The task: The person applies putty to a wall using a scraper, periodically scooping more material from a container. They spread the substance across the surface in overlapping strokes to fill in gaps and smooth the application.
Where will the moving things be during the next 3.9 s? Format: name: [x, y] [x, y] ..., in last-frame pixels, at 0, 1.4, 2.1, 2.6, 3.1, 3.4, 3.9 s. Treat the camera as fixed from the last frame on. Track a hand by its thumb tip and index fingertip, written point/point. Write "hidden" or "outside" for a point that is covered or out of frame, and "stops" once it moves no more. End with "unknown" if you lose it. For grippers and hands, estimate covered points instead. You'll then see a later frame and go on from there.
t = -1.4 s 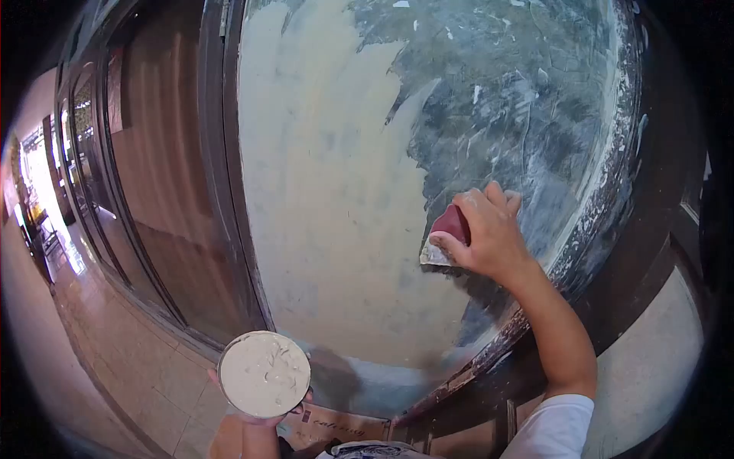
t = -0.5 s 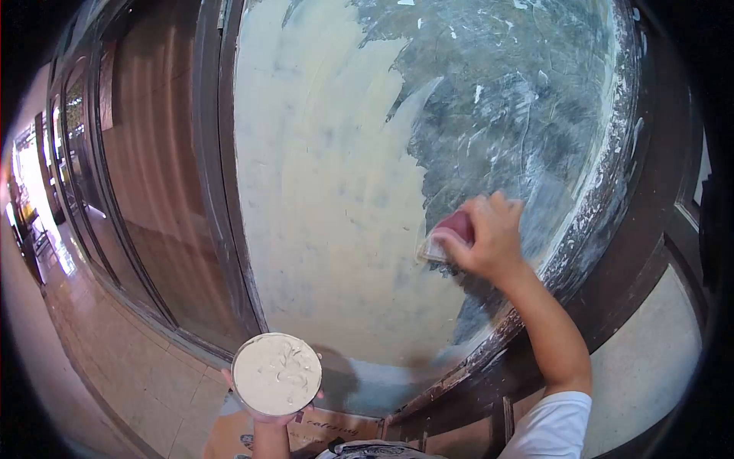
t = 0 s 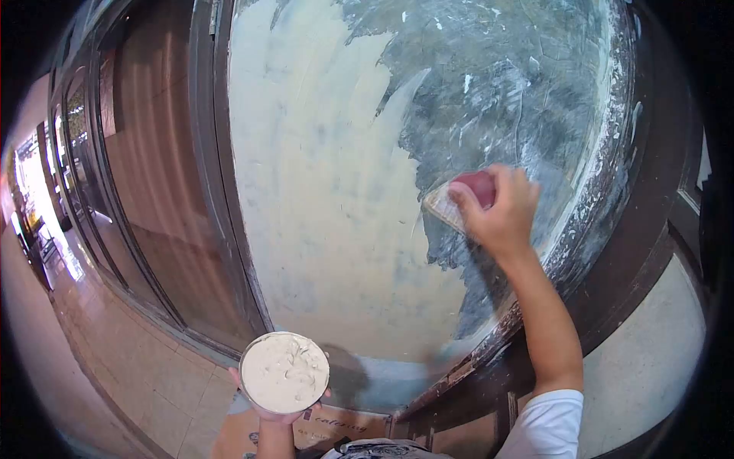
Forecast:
red putty scraper: [460, 199] [470, 183] [479, 199] [439, 272] [475, 203] [447, 238] [464, 211]
right hand: [453, 191]/[482, 178] [463, 170]/[494, 164] [474, 184]/[502, 183] [430, 276]/[450, 261] [470, 189]/[497, 193] [436, 234]/[463, 234] [472, 183]/[497, 191]

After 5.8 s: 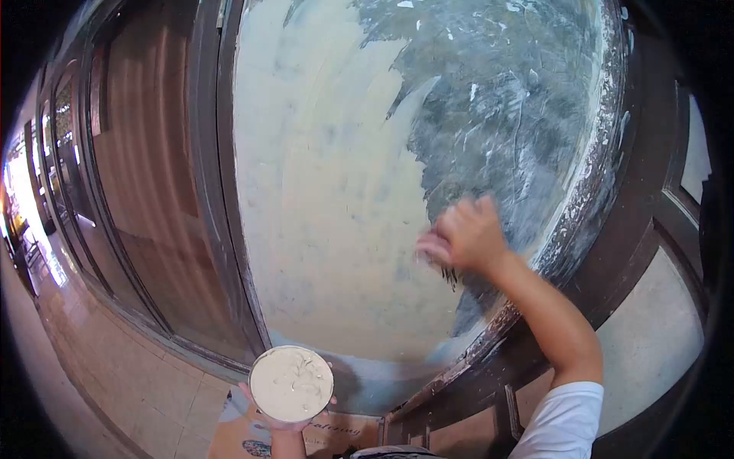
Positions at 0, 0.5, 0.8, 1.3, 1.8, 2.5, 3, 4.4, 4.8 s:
round container of putty: [291, 384] [291, 381] [293, 384] [295, 383] [299, 380] [297, 384] [299, 381] [319, 332] [329, 334]
red putty scraper: [431, 246] [464, 181] [439, 274] [435, 269] [432, 220] [430, 223] [489, 139] [395, 305] [404, 304]
left hand: [236, 382]/[294, 353] [236, 378]/[291, 348] [238, 381]/[296, 352] [240, 380]/[294, 352] [244, 374]/[300, 347] [244, 380]/[300, 354] [240, 374]/[301, 348] [230, 304]/[334, 283] [245, 303]/[347, 286]
right hand: [421, 246]/[446, 230] [460, 167]/[490, 163] [427, 274]/[451, 255] [424, 270]/[446, 252] [422, 220]/[448, 209] [422, 211]/[451, 201] [507, 117]/[520, 116] [416, 340]/[397, 318] [433, 341]/[407, 318]

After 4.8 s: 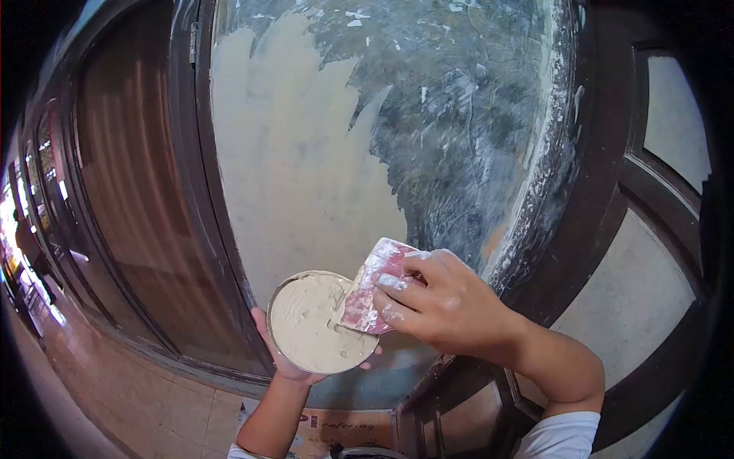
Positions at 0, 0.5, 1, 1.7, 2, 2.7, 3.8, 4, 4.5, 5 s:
round container of putty: [322, 322] [295, 331] [263, 345] [255, 363] [264, 363] [267, 364] [262, 369] [263, 371] [268, 368] [280, 363]
red putty scraper: [377, 286] [441, 215] [443, 245] [445, 256] [444, 258] [449, 258] [446, 232] [445, 257] [443, 237] [454, 226]
left hand: [247, 304]/[332, 279] [224, 311]/[310, 286] [197, 331]/[274, 302] [193, 355]/[260, 319] [199, 357]/[265, 319] [209, 353]/[272, 327] [205, 361]/[265, 330] [205, 359]/[269, 330] [211, 358]/[275, 331] [220, 352]/[286, 325]
right hand: [407, 314]/[381, 296] [454, 214]/[458, 193] [440, 252]/[454, 226] [442, 264]/[457, 245] [441, 263]/[457, 246] [442, 265]/[460, 250] [437, 243]/[458, 227] [440, 263]/[458, 248] [437, 245]/[455, 223] [444, 229]/[469, 203]

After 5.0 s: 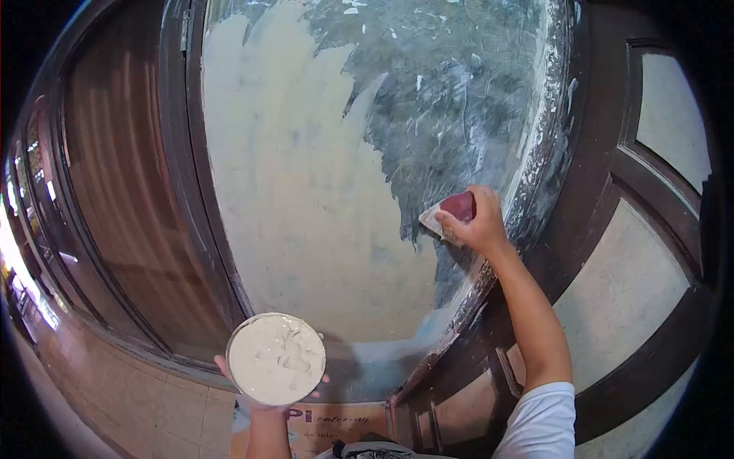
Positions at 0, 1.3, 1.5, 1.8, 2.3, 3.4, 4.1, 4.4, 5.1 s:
round container of putty: [275, 359] [307, 341] [311, 343] [317, 347] [328, 347] [354, 358] [348, 357] [323, 359] [303, 362]
red putty scraper: [448, 215] [363, 280] [359, 284] [355, 297] [352, 302] [385, 301] [415, 256] [440, 240] [439, 228]
left hand: [214, 350]/[280, 319] [237, 318]/[317, 302] [240, 317]/[315, 299] [248, 322]/[319, 303] [258, 322]/[330, 305] [287, 331]/[353, 313] [289, 332]/[356, 324] [262, 338]/[332, 327] [243, 346]/[311, 332]
right hand: [439, 218]/[463, 192] [388, 319]/[358, 314] [382, 328]/[363, 318] [380, 340]/[355, 330] [379, 342]/[351, 336] [407, 330]/[379, 320] [440, 276]/[423, 263] [445, 237]/[452, 220] [435, 229]/[449, 209]

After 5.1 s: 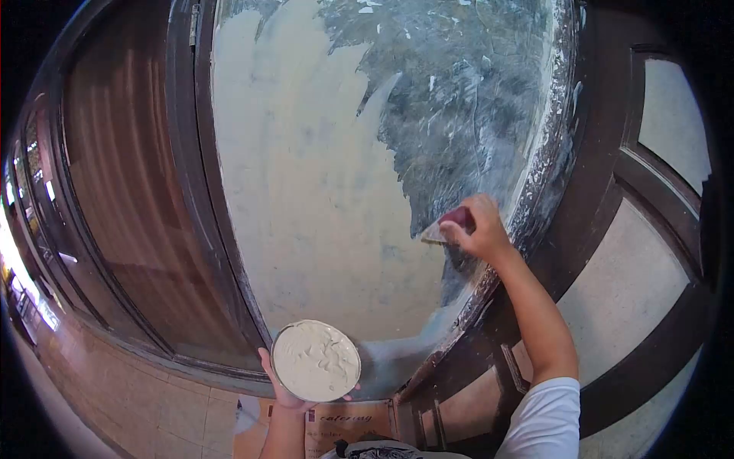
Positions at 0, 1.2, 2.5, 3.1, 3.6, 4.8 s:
round container of putty: [315, 361] [308, 370] [301, 375] [299, 373] [302, 376] [310, 381]
red putty scraper: [448, 226] [434, 219] [424, 234] [463, 206] [449, 230] [458, 248]
left hand: [254, 347]/[323, 330] [246, 358]/[312, 338] [241, 364]/[303, 343] [238, 363]/[302, 340] [242, 365]/[306, 344] [248, 369]/[315, 348]
right hand: [445, 227]/[458, 208] [425, 234]/[438, 209] [417, 237]/[433, 216] [457, 196]/[483, 187] [441, 228]/[460, 210] [449, 249]/[464, 230]

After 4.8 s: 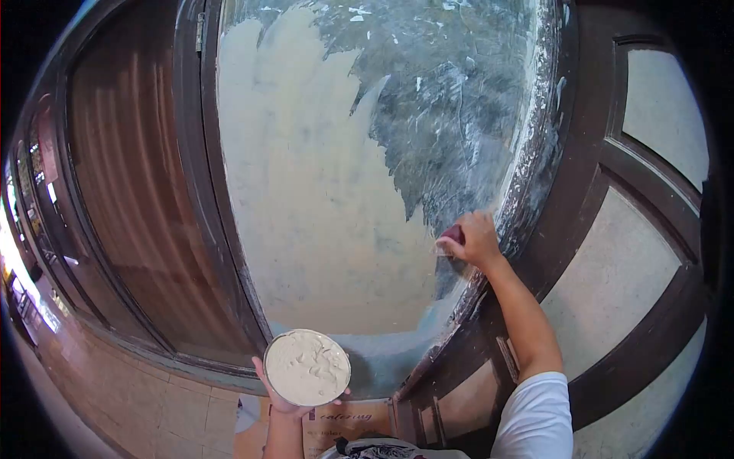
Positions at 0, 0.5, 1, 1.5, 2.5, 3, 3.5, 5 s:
round container of putty: [307, 368] [303, 371] [301, 372] [309, 362] [338, 370] [329, 402] [336, 382] [371, 335]
red putty scraper: [450, 240] [463, 208] [445, 237] [444, 218] [397, 338] [371, 386] [400, 360] [419, 341]
left hand: [248, 356]/[312, 336] [244, 359]/[306, 338] [243, 361]/[303, 338] [250, 353]/[314, 329] [284, 354]/[344, 341] [280, 374]/[333, 375] [288, 357]/[347, 353] [325, 310]/[389, 318]
right hand: [441, 242]/[455, 223] [460, 196]/[479, 191] [436, 240]/[452, 223] [428, 220]/[450, 206] [382, 324]/[393, 324] [353, 365]/[360, 373] [403, 352]/[404, 346] [434, 357]/[418, 349]

